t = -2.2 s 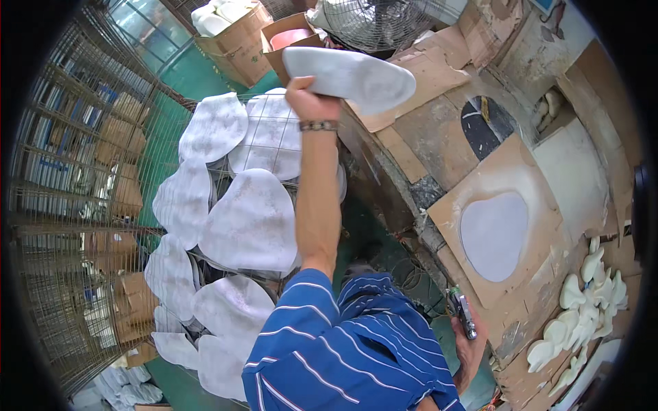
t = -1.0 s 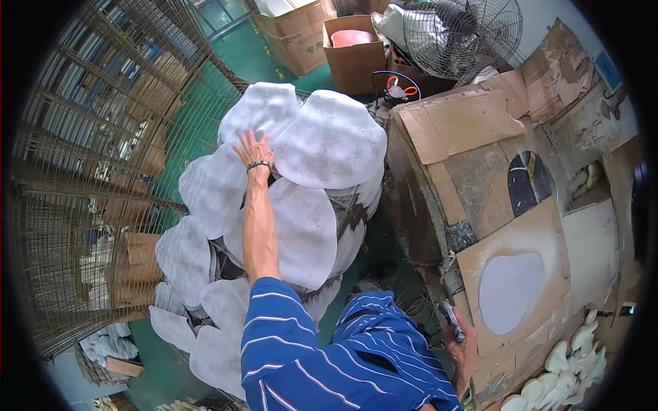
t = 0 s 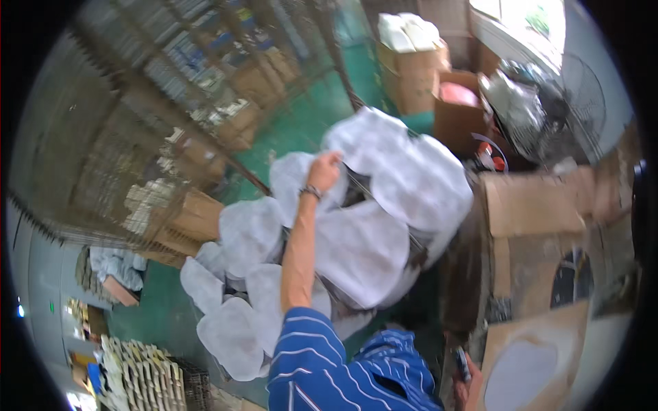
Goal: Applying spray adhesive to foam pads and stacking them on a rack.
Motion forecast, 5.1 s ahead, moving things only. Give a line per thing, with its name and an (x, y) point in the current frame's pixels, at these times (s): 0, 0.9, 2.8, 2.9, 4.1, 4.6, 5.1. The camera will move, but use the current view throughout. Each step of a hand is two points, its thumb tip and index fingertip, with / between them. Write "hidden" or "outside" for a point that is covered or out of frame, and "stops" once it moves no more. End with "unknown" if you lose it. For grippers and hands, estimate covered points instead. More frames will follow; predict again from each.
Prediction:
metal spray gun: (463, 365) (461, 361) outside outside outside outside outside
hinged wire rack shelf: (185, 123) (161, 131) (421, 312) stops
left hand: (325, 166)/(329, 152) (176, 71)/(156, 65) (395, 315)/(395, 312) (416, 306)/(415, 307) (416, 322)/(414, 318) (399, 321)/(397, 319) (410, 321)/(409, 320)
right hand: (457, 371)/(461, 354) (457, 379)/(463, 358) outside outside outside outside outside

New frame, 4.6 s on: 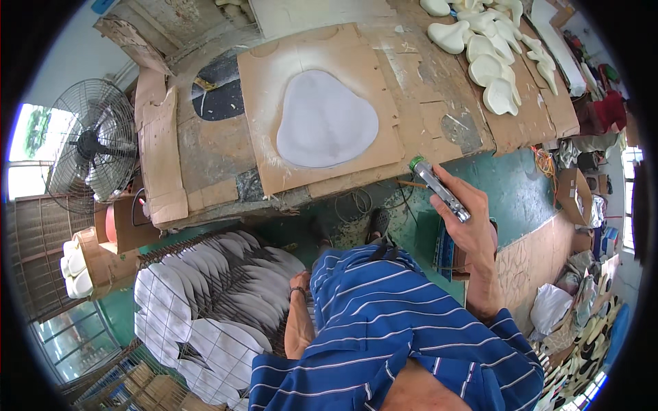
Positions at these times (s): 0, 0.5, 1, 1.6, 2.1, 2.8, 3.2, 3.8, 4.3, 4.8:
metal spray gun: (440, 189) (454, 204) (460, 232) (444, 247) (473, 258) (446, 232) (399, 214) (324, 235) (309, 239) (393, 218)
white foam pad: (325, 121) (325, 121) (325, 121) (325, 121) (325, 121) (316, 89) (140, 220) (103, 323) (149, 340) (149, 340)
left hand: (305, 264)/(305, 264) (302, 254)/(303, 252) (305, 258)/(307, 258) (302, 233)/(302, 230) (293, 163)/(285, 160) (270, 108)/(269, 91) (136, 268)/(117, 245) (105, 357)/(94, 346) (172, 374)/(184, 382) (250, 263)/(245, 255)
right hand: (436, 200)/(437, 164) (450, 215)/(452, 178) (458, 242)/(459, 203) (438, 261)/(437, 228) (470, 269)/(475, 235) (441, 241)/(441, 213) (404, 226)/(387, 202) (331, 245)/(308, 228) (320, 250)/(298, 233) (396, 232)/(384, 201)

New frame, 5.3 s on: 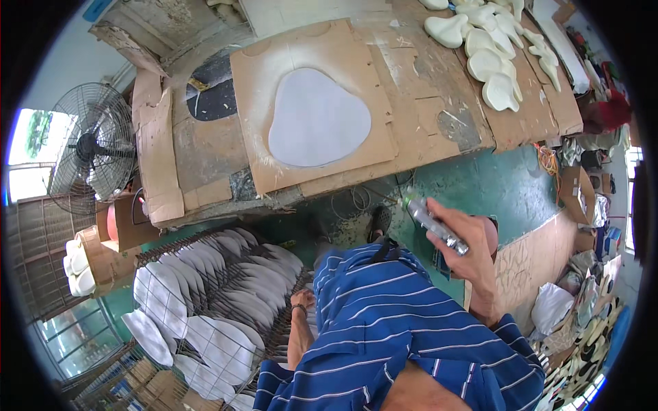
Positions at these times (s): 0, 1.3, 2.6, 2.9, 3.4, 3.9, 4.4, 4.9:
metal spray gun: (436, 226) (423, 211) (443, 244) (458, 251) (450, 246) (455, 253) (457, 245) (414, 230)
white foam pad: (318, 119) (318, 119) (318, 119) (318, 119) (318, 119) (317, 119) (309, 110) (181, 130)
left hand: (304, 285)/(306, 282) (301, 263)/(301, 260) (299, 259)/(300, 258) (302, 254)/(303, 253) (294, 222)/(294, 216) (289, 162)/(279, 156) (273, 139)/(272, 139) (171, 183)/(169, 143)
right hand: (433, 237)/(431, 200) (417, 224)/(417, 186) (444, 259)/(441, 219) (457, 260)/(462, 224) (445, 263)/(452, 226) (452, 269)/(460, 230) (449, 255)/(459, 220) (412, 241)/(409, 218)

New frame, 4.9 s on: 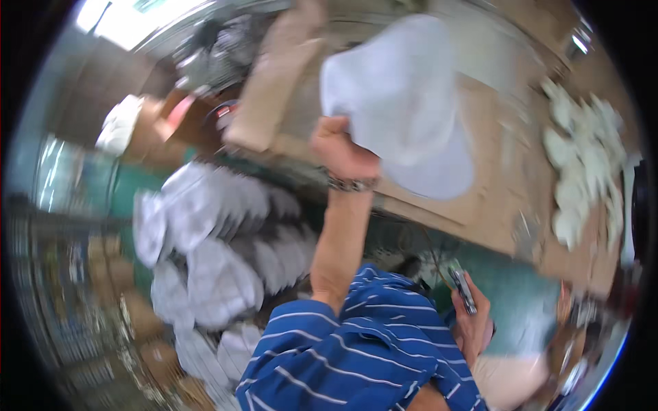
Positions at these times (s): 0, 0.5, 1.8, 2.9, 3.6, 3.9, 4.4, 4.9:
metal spray gun: (463, 289) (429, 253) (480, 281) (504, 301) (490, 270) (501, 272) (501, 291) (491, 310)
white foam pad: (391, 90) (135, 265) (168, 291) stops
left hand: (337, 119)/(357, 88) (137, 278)/(121, 255) (329, 245)/(331, 238) (329, 256)/(330, 253) (332, 249)/(333, 247) (332, 256)/(333, 253) (337, 247)/(338, 244) (338, 253)/(339, 250)
right hand: (456, 296)/(465, 278) (431, 264)/(424, 242) (471, 293)/(490, 265) (492, 309)/(514, 285) (481, 279)/(500, 250) (493, 279)/(512, 256) (491, 296)/(513, 272) (481, 320)/(501, 291)

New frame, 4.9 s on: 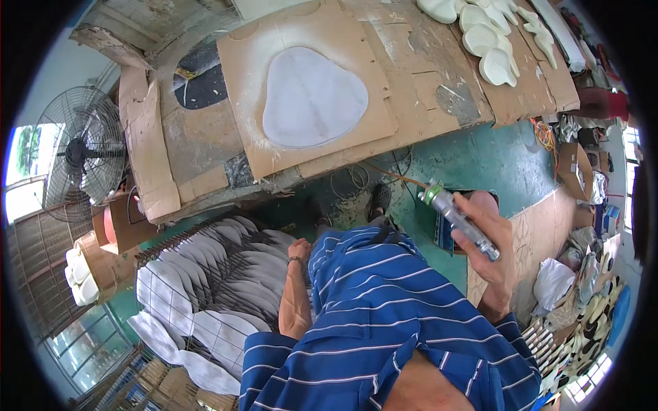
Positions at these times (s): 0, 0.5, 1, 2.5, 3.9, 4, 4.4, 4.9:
metal spray gun: (461, 222) (476, 222) (463, 228) (406, 191) (401, 229) (412, 224) (481, 203) (447, 190)
white foam pad: (313, 99) (313, 99) (311, 99) outside (248, 400) stops
left hand: (305, 240)/(305, 236) (298, 217)/(297, 211) (282, 147)/(275, 147) outside (284, 293)/(272, 284) (290, 284)/(279, 276) (315, 274)/(312, 269) (293, 259)/(294, 252)
right hand: (457, 236)/(457, 196) (468, 236)/(477, 199) (454, 246)/(460, 213) (414, 194)/(398, 186) (408, 241)/(394, 218) (416, 238)/(404, 214) (476, 215)/(477, 179) (446, 203)/(446, 163)

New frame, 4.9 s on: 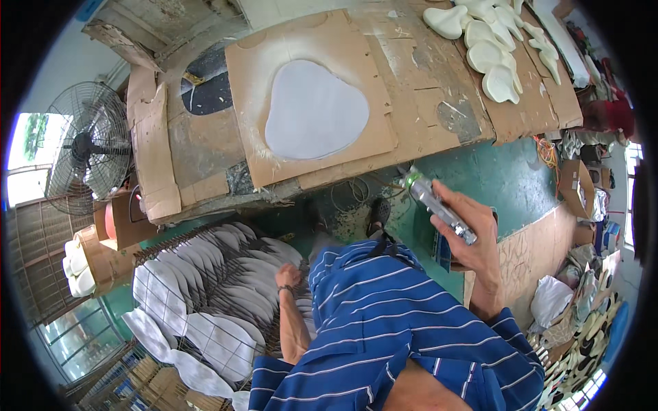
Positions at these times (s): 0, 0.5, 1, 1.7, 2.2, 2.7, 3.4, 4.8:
metal spray gun: (440, 209) (470, 214) (419, 197) (437, 182) (446, 194) (451, 208) (439, 241) (460, 240)
left hand: (292, 264)/(293, 258) (297, 255)/(296, 251) (299, 256)/(297, 253) (301, 255)/(302, 254) (300, 250)/(299, 246) (302, 249)/(301, 246) (300, 225)/(299, 220) (290, 145)/(284, 142)
right hand: (438, 221)/(441, 183) (462, 225)/(467, 191) (420, 212)/(412, 169) (433, 194)/(434, 155) (443, 206)/(445, 168) (447, 225)/(446, 184) (440, 250)/(443, 213) (453, 249)/(463, 219)

